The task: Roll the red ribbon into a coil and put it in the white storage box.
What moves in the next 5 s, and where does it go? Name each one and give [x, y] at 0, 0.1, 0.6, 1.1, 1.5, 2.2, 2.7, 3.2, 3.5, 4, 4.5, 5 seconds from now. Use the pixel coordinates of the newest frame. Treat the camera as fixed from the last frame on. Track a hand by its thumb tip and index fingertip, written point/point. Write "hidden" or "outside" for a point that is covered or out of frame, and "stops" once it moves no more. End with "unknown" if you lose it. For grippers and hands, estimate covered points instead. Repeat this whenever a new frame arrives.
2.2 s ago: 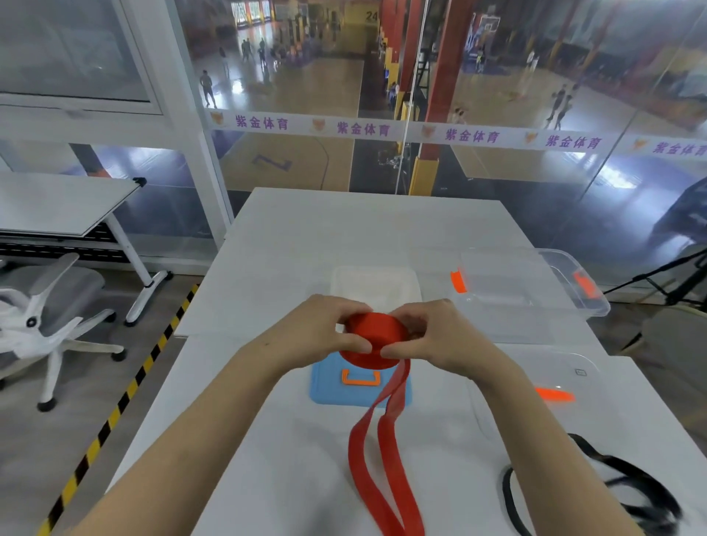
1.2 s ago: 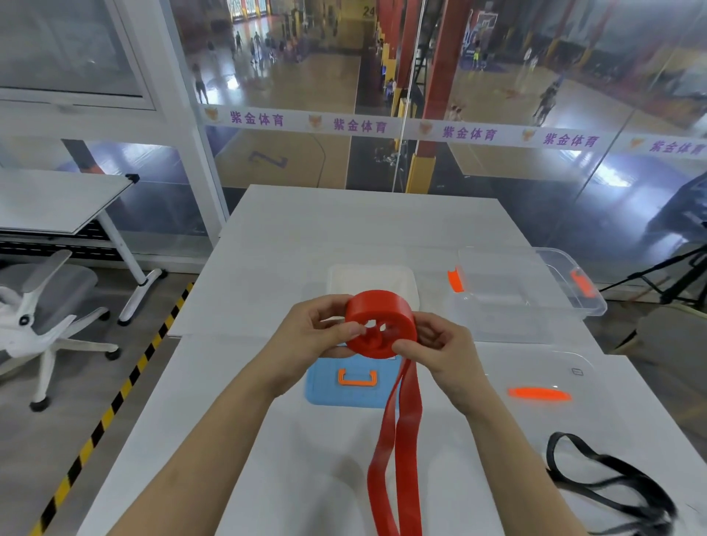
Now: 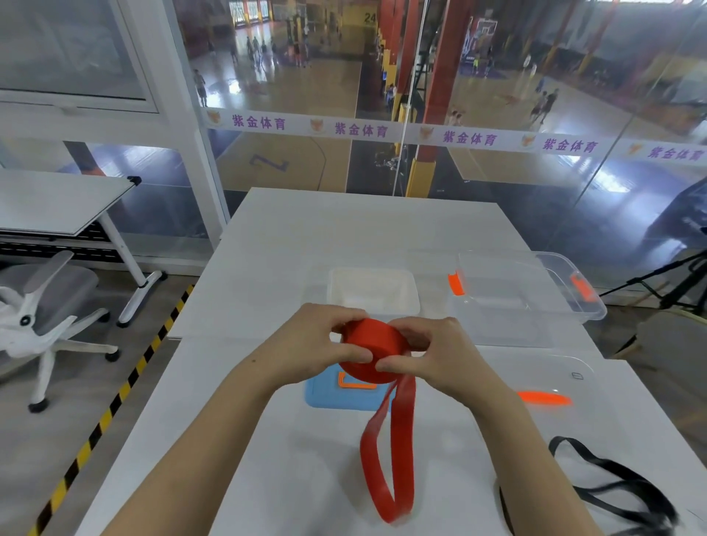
red ribbon: [374, 354] [377, 351] [381, 350] [391, 329] [383, 347] [382, 357] [384, 338] [375, 360] [378, 334] [370, 321] [371, 367] [353, 321]
left hand: [375, 354]/[378, 327] [370, 347]/[375, 322] [373, 362]/[377, 315] [370, 325]/[376, 302] [389, 347]/[390, 317] [372, 357]/[376, 312] [367, 326]/[373, 308] [372, 365]/[382, 331] [364, 325]/[366, 303] [343, 317]/[352, 312] [365, 359]/[371, 340] [332, 316]/[338, 315]
right hand: [376, 362]/[377, 337] [382, 362]/[382, 330] [383, 362]/[386, 336] [403, 351]/[408, 319] [387, 356]/[389, 329] [390, 362]/[392, 334] [401, 348]/[403, 315] [379, 362]/[379, 334] [384, 332]/[383, 301] [391, 322]/[396, 296] [374, 349]/[372, 330] [390, 321]/[388, 304]

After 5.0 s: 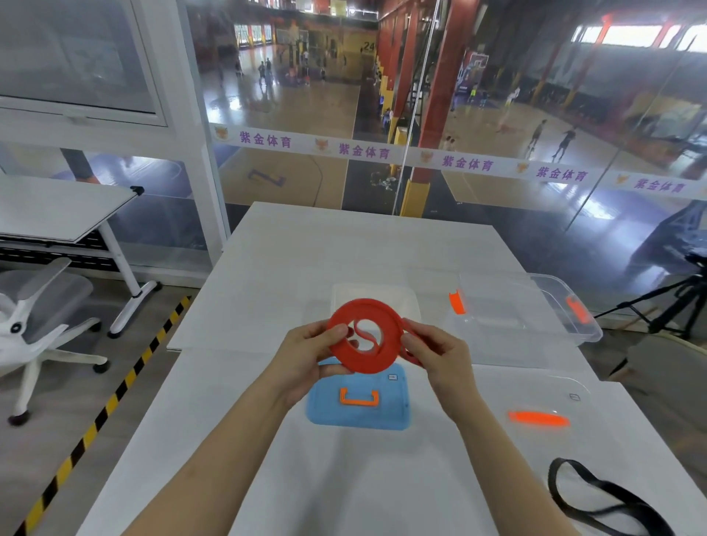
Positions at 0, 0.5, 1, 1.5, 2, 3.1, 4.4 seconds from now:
red ribbon: [367, 336] [344, 330] [344, 333] [376, 296] [371, 285] [353, 317] [357, 316]
left hand: [348, 330]/[352, 329] [322, 328]/[331, 327] [323, 329]/[333, 330] [361, 297]/[366, 299] [365, 288]/[366, 290] [341, 299]/[331, 286] [373, 328]/[370, 311]
right hand: [403, 336]/[402, 320] [381, 333]/[387, 335] [380, 337]/[384, 335] [401, 304]/[401, 306] [380, 286]/[385, 288] [360, 316]/[364, 320] [404, 334]/[405, 326]

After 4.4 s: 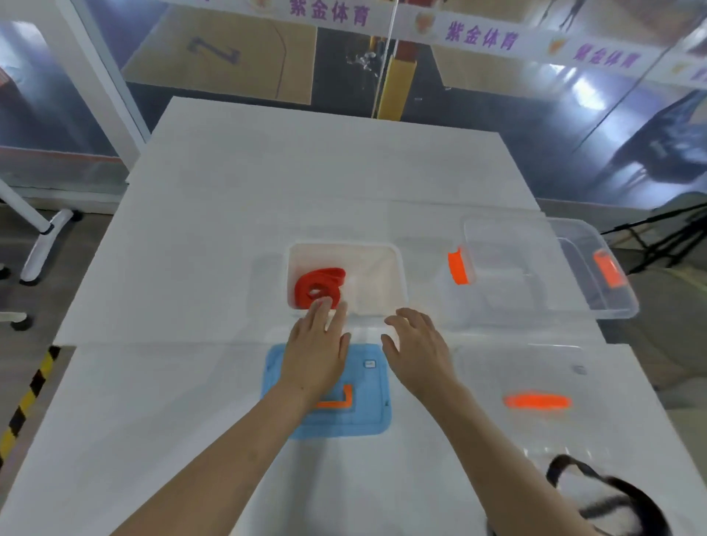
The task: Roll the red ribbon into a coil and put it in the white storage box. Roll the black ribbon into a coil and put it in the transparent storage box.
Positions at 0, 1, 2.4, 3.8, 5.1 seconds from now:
black ribbon: [602, 503] [578, 524] outside outside outside
left hand: [343, 333]/[339, 302] outside outside outside outside
right hand: [388, 338]/[390, 323] outside outside outside outside

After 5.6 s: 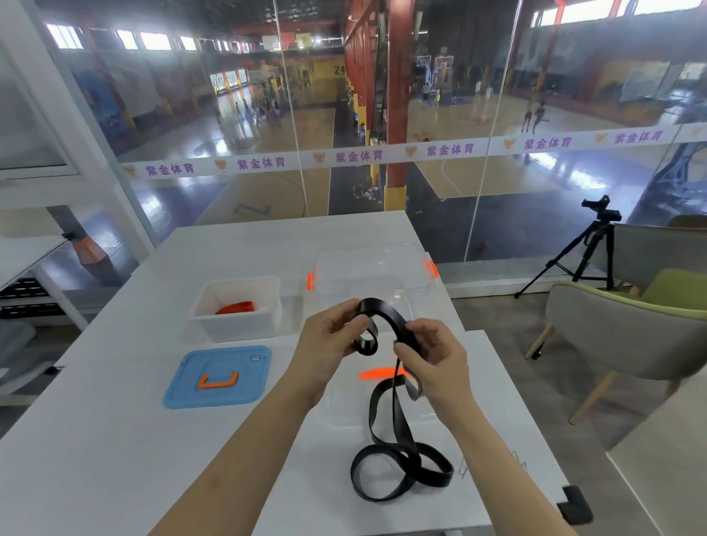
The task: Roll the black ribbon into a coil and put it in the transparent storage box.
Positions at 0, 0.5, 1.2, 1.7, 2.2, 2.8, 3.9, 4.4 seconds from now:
black ribbon: [398, 398] [396, 380] [379, 324] [378, 302] [379, 294] [377, 278] [374, 302] [371, 296]
left hand: [365, 317]/[380, 305] [372, 314]/[384, 301] [371, 321]/[378, 302] [365, 291]/[376, 283] [367, 298]/[375, 270] [362, 262]/[373, 251] [355, 297]/[368, 283] [362, 278]/[377, 271]
right hand: [395, 348]/[406, 329] [393, 348]/[406, 329] [386, 319]/[388, 303] [394, 319]/[403, 299] [395, 289]/[396, 272] [391, 291]/[397, 272] [390, 300]/[399, 282] [383, 299]/[395, 276]

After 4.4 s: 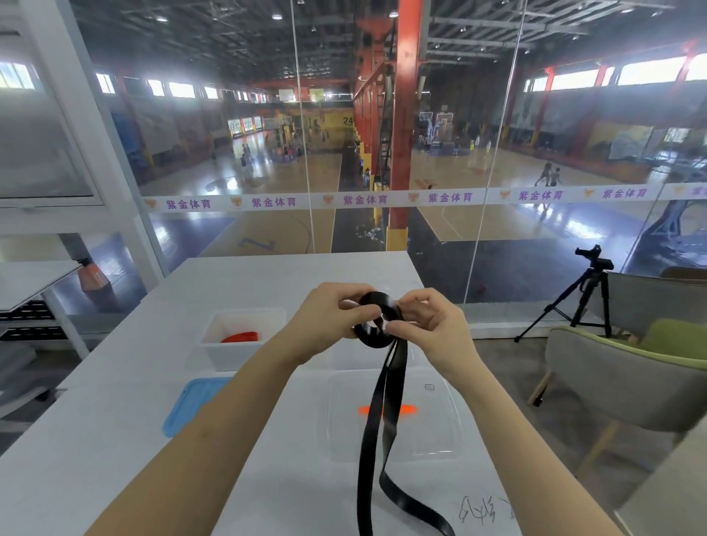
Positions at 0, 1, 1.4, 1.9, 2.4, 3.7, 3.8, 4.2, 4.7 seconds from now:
black ribbon: [379, 325] [388, 297] [385, 304] [384, 328] [387, 320] [390, 326] [391, 331] [391, 334] [398, 340]
left hand: [372, 308]/[385, 302] [376, 300]/[376, 282] [372, 295]/[381, 285] [380, 325]/[388, 313] [376, 321]/[377, 307] [372, 324]/[377, 312] [373, 335]/[378, 314] [385, 328]/[393, 320] [386, 333]/[391, 302]
right hand: [389, 328]/[400, 308] [405, 295]/[408, 280] [399, 312]/[405, 288] [394, 328]/[395, 310] [401, 329]/[399, 310] [408, 342]/[405, 321] [407, 343]/[404, 324] [407, 339]/[401, 316] [410, 342]/[407, 327]

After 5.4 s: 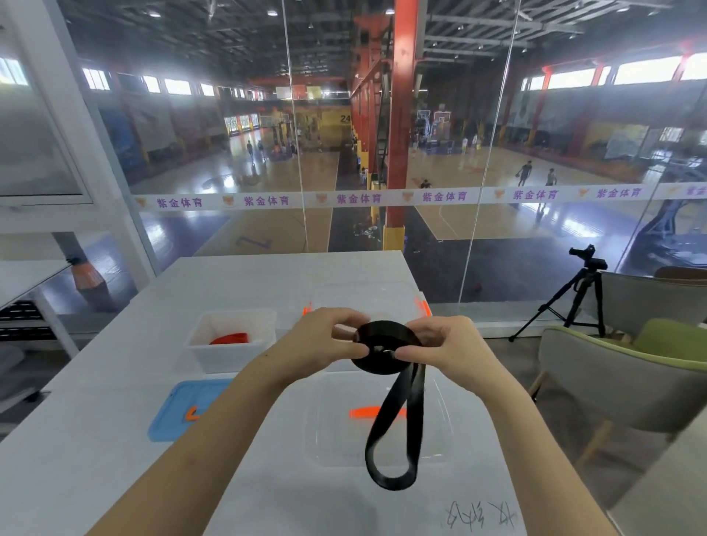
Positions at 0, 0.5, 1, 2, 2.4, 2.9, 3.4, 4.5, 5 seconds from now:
black ribbon: [387, 349] [383, 331] [382, 340] [380, 358] [375, 363] [377, 373] [356, 339] [362, 338] [365, 353]
left hand: [367, 351]/[374, 329] [363, 326]/[373, 312] [365, 333]/[373, 319] [354, 349]/[370, 337] [361, 345]/[373, 345] [370, 357]/[381, 345] [337, 333]/[345, 326] [335, 328]/[345, 319] [358, 344]/[368, 337]
right hand: [398, 352]/[395, 335] [401, 345]/[398, 324] [396, 343]/[394, 321] [397, 365]/[394, 347] [386, 365]/[383, 346] [384, 365]/[383, 356] [411, 355]/[407, 339] [443, 333]/[426, 331] [379, 358]/[380, 337]

